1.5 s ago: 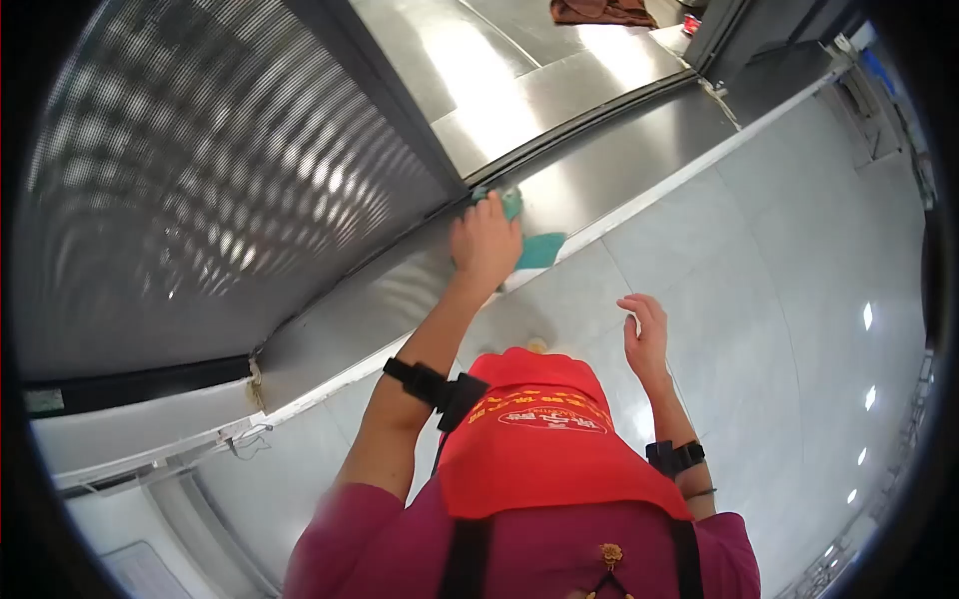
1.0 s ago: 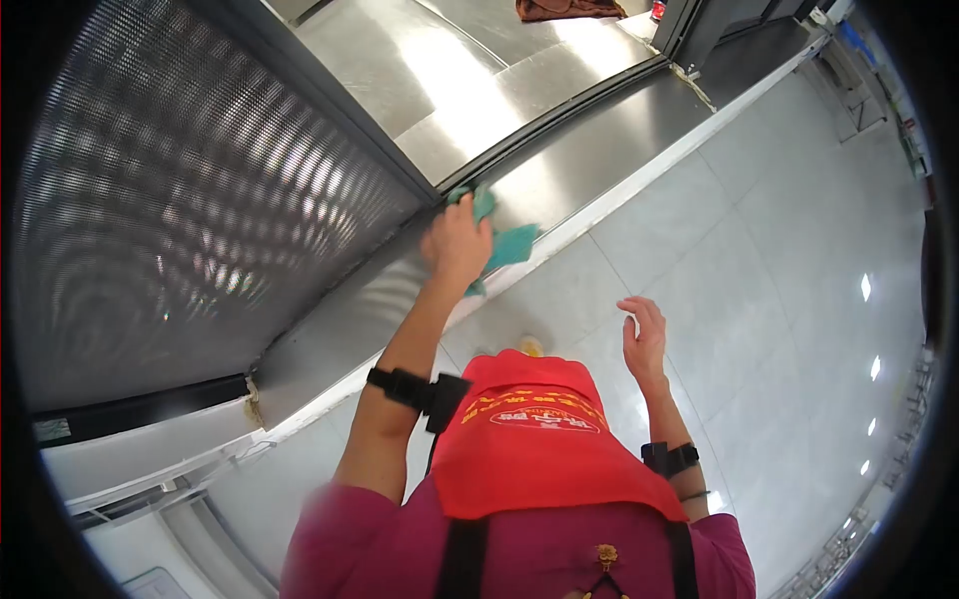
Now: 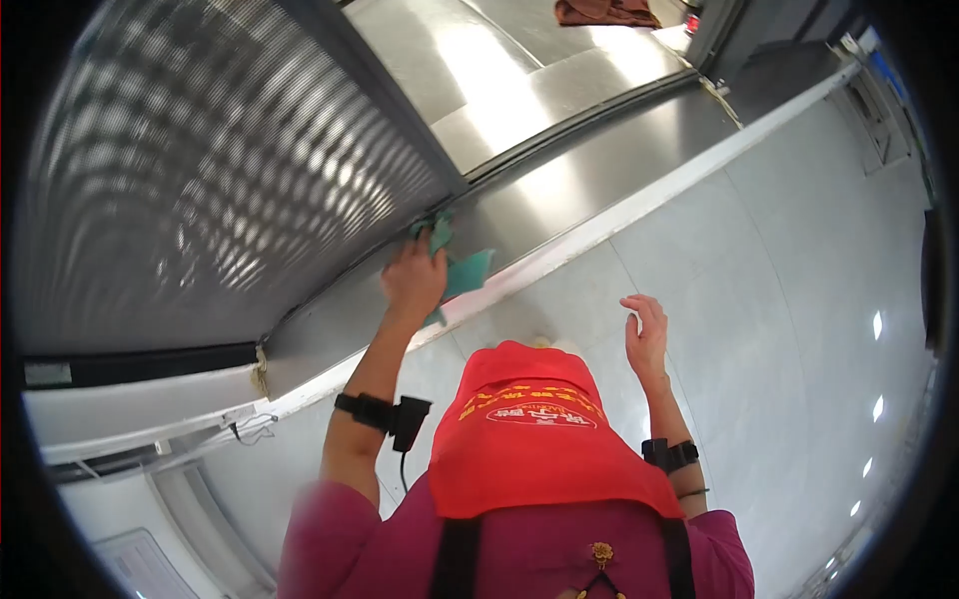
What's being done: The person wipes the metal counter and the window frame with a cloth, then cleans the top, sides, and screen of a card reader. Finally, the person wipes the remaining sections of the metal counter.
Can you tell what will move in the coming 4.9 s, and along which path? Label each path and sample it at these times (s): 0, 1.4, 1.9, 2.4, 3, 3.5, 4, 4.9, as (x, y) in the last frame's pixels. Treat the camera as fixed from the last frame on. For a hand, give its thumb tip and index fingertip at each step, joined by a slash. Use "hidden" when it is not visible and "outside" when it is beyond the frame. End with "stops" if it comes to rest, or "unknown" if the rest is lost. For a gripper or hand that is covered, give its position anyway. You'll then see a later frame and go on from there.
teal cleaning cloth: (450, 262) (347, 341) (278, 363) (499, 234) (574, 183) (569, 188) (518, 227) (597, 171)
left hand: (440, 252)/(424, 230) (346, 347)/(334, 326) (266, 365)/(258, 366) (487, 234)/(464, 221) (569, 181)/(547, 158) (560, 177)/(535, 165) (518, 224)/(490, 217) (608, 178)/(594, 145)
right hand: (635, 318)/(626, 305) (543, 330)/(528, 321) (585, 335)/(571, 323) (672, 266)/(661, 255) (737, 265)/(730, 253) (736, 263)/(729, 251) unknown

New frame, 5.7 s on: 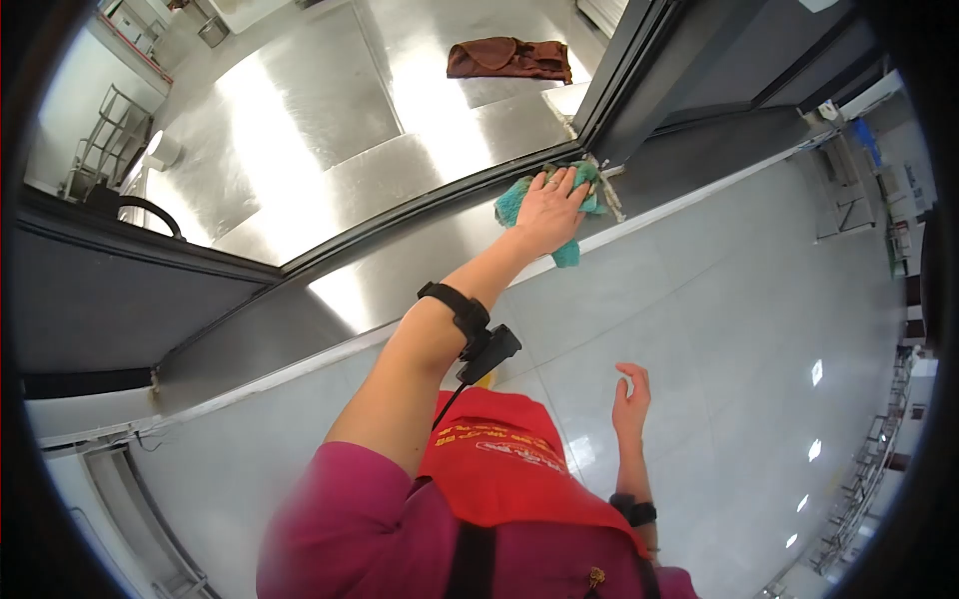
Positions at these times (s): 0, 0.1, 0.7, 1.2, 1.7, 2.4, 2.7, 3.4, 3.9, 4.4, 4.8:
teal cleaning cloth: (554, 207) (571, 205) (548, 241) (583, 203) (599, 203) (421, 265) (225, 367) (154, 442) (158, 531) (122, 506) (90, 462)
left hand: (582, 212)/(586, 183) (597, 212)/(602, 186) (562, 269)/(584, 246) (596, 215)/(605, 190) (617, 218)/(629, 194) (427, 276)/(427, 248) (224, 369)/(210, 357) (149, 446)/(150, 442) (153, 543)/(150, 526) (120, 509)/(124, 503) (94, 478)/(89, 463)
right hand: (624, 382)/(621, 369) (628, 388)/(625, 374) (603, 368)/(600, 354) (630, 415)/(631, 402) (637, 411)/(637, 397) (588, 360)/(580, 348) (503, 356)/(489, 346) (212, 443)/(205, 438) (148, 503)/(144, 497) (119, 499)/(119, 496) (84, 442)/(83, 437)

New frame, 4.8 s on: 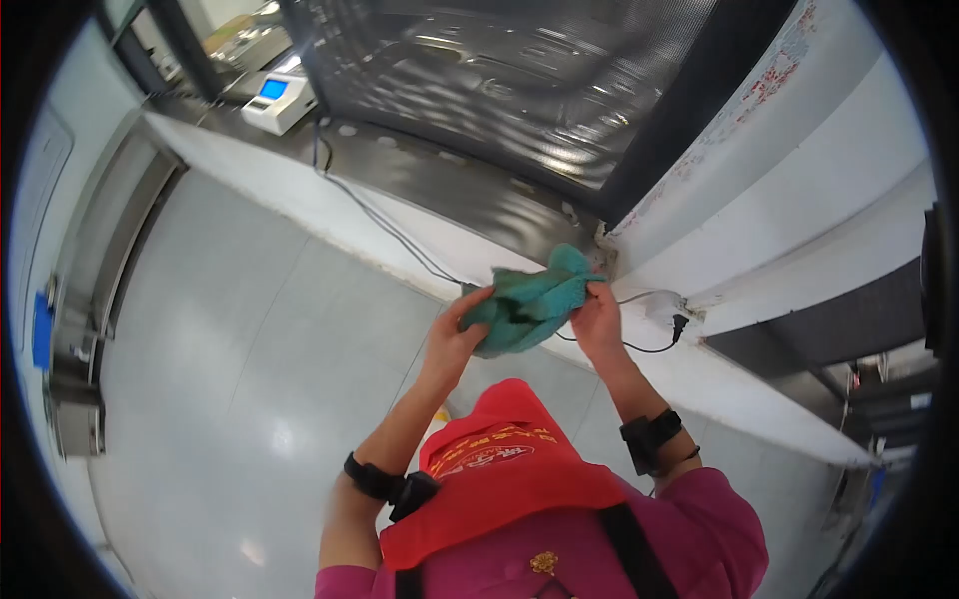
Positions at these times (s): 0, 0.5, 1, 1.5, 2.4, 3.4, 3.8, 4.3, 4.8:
teal cleaning cloth: (529, 304) (556, 242) (550, 232) (544, 227) (546, 236) (532, 223) (476, 206) (502, 215) (530, 226)
left hand: (485, 330)/(491, 292) (507, 219)/(530, 200) (498, 198)/(517, 194) (497, 207)/(508, 200) (497, 208)/(513, 206) (487, 224)/(498, 218) (444, 214)/(452, 205) (464, 221)/(475, 213) (493, 231)/(510, 221)
right hand: (590, 281)/(583, 267) (605, 271)/(615, 262) (631, 252)/(632, 250) (592, 240)/(620, 230) (584, 241)/(606, 225) (548, 226)/(564, 210) (481, 204)/(490, 186) (497, 206)/(508, 189) (538, 224)/(550, 203)

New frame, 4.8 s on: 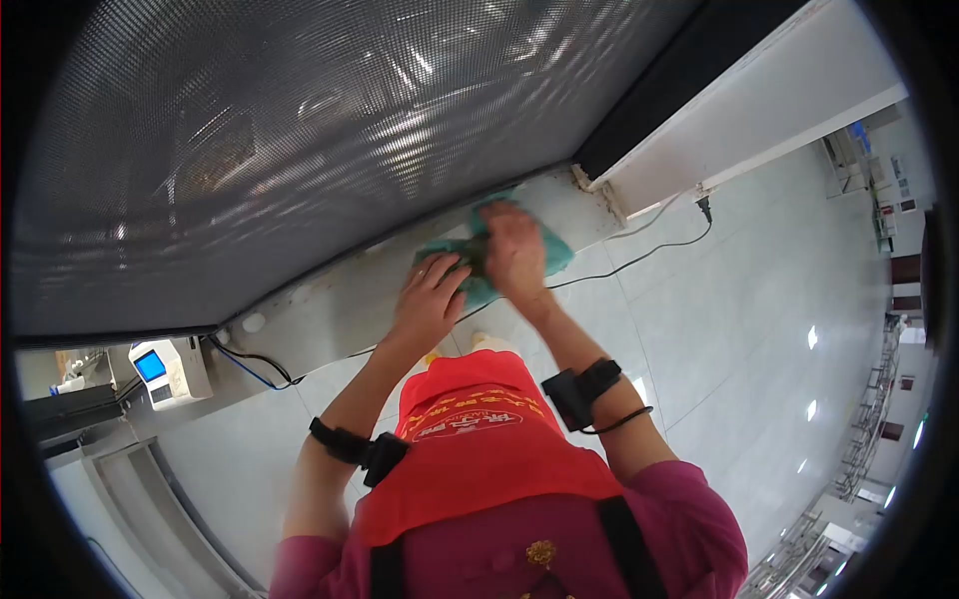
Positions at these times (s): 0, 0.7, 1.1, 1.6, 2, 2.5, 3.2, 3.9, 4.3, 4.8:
teal cleaning cloth: (490, 252) (529, 239) (546, 237) (387, 300) (437, 280) (315, 342) (312, 352) (301, 347) (263, 351) (250, 353)
blue and black cables: (285, 383) (285, 383) (285, 383) (285, 383) (285, 383) (285, 383) (248, 372) (256, 398) stops
left hand: (460, 292)/(468, 268) (495, 291)/(503, 256) (507, 289)/(519, 257) (371, 354)/(355, 334) (420, 325)/(410, 298) (304, 387)/(289, 366) (259, 378)/(254, 384) (243, 408)/(241, 406) (241, 416)/(240, 411) (239, 426)/(237, 418)
right hand: (492, 239)/(485, 209) (569, 221)/(566, 196) (566, 237)/(568, 208) (379, 304)/(355, 276) (460, 253)/(454, 223) (311, 329)/(292, 307) (302, 327)/(303, 299) (282, 346)/(262, 328) (254, 360)/(234, 346) (259, 376)/(236, 366)

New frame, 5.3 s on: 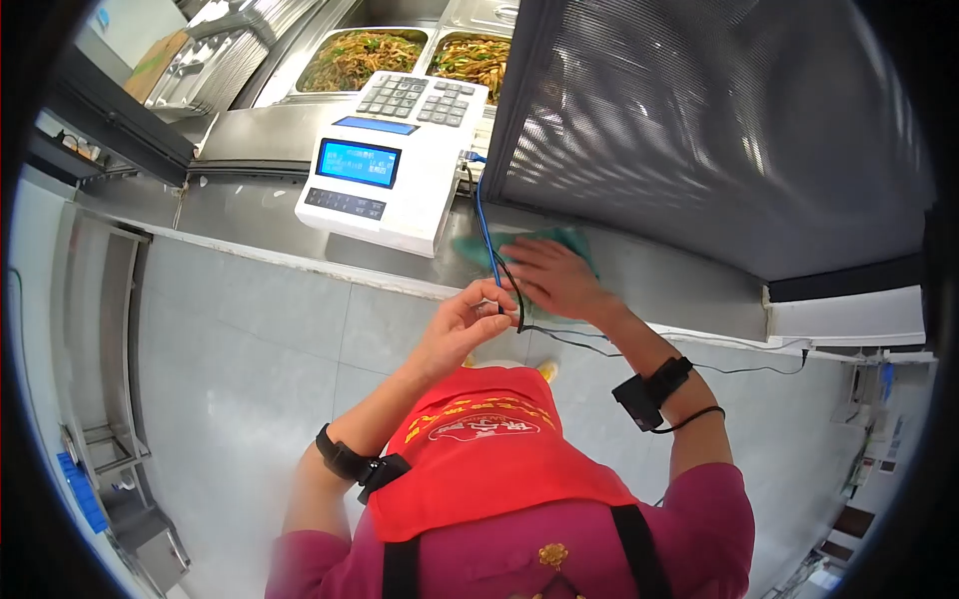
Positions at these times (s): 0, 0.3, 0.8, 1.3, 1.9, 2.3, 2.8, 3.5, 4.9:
teal cleaning cloth: (532, 258) (501, 261) (537, 249) (571, 278) (611, 294) (638, 304) stops
blue and black cables: (508, 297) (513, 296) (521, 297) (502, 294) (526, 307) stops
left hand: (505, 320)/(509, 307) (510, 320)/(517, 309) (510, 315)/(525, 300) (519, 321)/(526, 304) (425, 330)/(423, 317) (341, 395)/(336, 390) (347, 403)/(344, 403) (358, 389)/(356, 387) (367, 397)/(366, 397)
right hand: (517, 286)/(501, 262) (493, 305)/(473, 281) (514, 263)/(506, 231) (527, 255)/(528, 231) (608, 266)/(612, 250) (633, 270)/(639, 264) (640, 269)/(647, 257) (647, 268)/(656, 254) (636, 276)/(644, 259)

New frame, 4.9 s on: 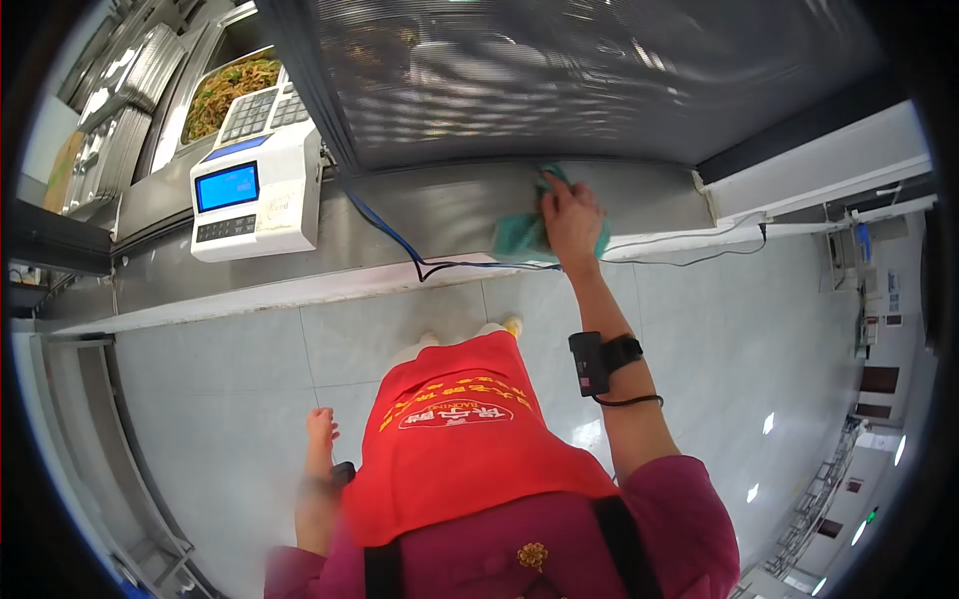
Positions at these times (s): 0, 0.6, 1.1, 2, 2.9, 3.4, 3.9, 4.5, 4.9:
teal cleaning cloth: (550, 225) (594, 215) (605, 222) (618, 217) (628, 219) (627, 214) (663, 212) (655, 212) (655, 213)
left hand: (330, 409)/(330, 410) (344, 423)/(344, 423) (351, 402)/(349, 402) (365, 422)/(363, 420) (375, 421)/(371, 419) (376, 424)/(372, 423) (377, 425)/(373, 424) (378, 405)/(374, 403) (375, 409)/(371, 409)
right hand: (536, 197)/(538, 177) (602, 187)/(604, 172) (608, 188)/(611, 175) (620, 189)/(621, 176) (615, 184)/(615, 171) (628, 184)/(628, 170) (683, 185)/(685, 176) (668, 185)/(671, 174) (672, 186)/(674, 174)

